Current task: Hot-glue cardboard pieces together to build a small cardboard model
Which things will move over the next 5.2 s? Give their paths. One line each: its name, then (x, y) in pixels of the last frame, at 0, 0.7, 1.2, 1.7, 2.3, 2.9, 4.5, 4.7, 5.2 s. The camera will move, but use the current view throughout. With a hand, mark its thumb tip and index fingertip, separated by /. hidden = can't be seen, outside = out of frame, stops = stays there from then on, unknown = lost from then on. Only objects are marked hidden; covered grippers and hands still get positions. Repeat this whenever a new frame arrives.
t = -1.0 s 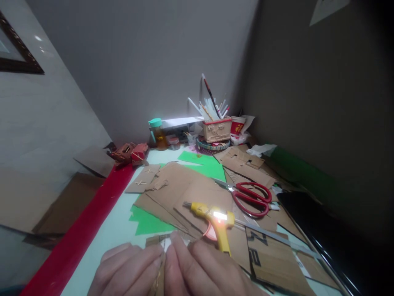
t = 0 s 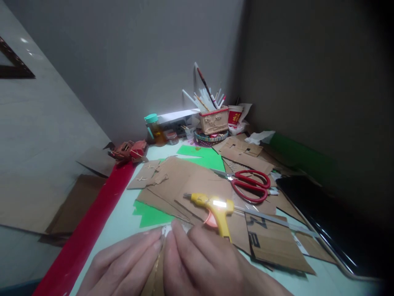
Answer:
cardboard boat hull model: (158, 271) (159, 264) (154, 284) (151, 284) (153, 287) (154, 284) (155, 278) (154, 278) (152, 276)
right hand: (179, 238)/(169, 241) (179, 240)/(167, 240) (177, 238)/(168, 241) (186, 258)/(167, 236) (176, 254)/(165, 239) (177, 253)/(167, 238) (179, 257)/(167, 228) (178, 250)/(167, 227) (176, 254)/(165, 228)

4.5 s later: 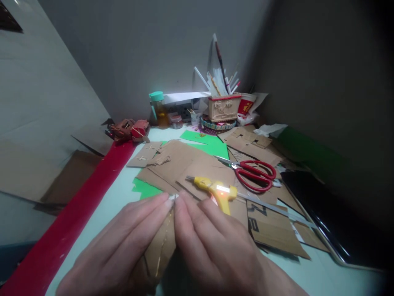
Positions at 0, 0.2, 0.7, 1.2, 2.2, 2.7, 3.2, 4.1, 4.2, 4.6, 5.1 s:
cardboard boat hull model: (161, 247) (160, 247) (158, 245) (153, 246) (158, 257) (163, 246) (161, 256) (173, 244) (179, 241) (181, 231) (181, 215)
left hand: (154, 236)/(169, 210) (155, 236)/(171, 212) (149, 237)/(166, 209) (143, 256)/(154, 216) (148, 250)/(147, 242) (191, 230)/(184, 208) (154, 237)/(171, 230) (161, 161)/(161, 154) (166, 159)/(167, 154) (172, 163)/(168, 168) (165, 162)/(164, 165)
right hand: (188, 230)/(174, 202) (187, 223)/(174, 201) (186, 226)/(172, 202) (192, 235)/(172, 205) (181, 230)/(176, 243) (182, 225)/(185, 251) (187, 217)/(172, 229) (175, 161)/(168, 172) (180, 162)/(170, 170) (183, 174)/(177, 177) (185, 177)/(182, 165)

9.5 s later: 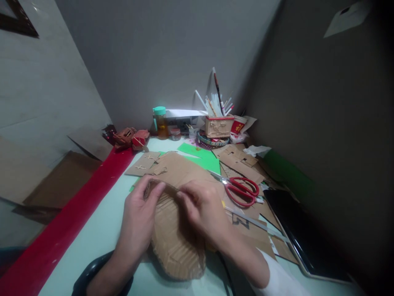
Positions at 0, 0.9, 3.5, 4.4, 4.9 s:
cardboard boat hull model: (176, 232) (176, 232) (177, 224) (178, 225) (173, 216)
left hand: (165, 180)/(162, 186) (165, 180)/(163, 185) (134, 168)/(154, 166) (109, 162)/(105, 168) (102, 168)/(103, 175)
right hand: (180, 194)/(177, 201) (180, 194)/(176, 200) (186, 188)/(182, 196) (187, 188)/(182, 195) (187, 182)/(183, 190)

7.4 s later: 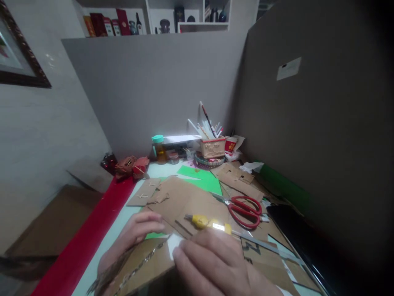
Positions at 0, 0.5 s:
cardboard boat hull model: (151, 267) (149, 275)
left hand: (149, 236)/(160, 227) (139, 261)/(151, 245)

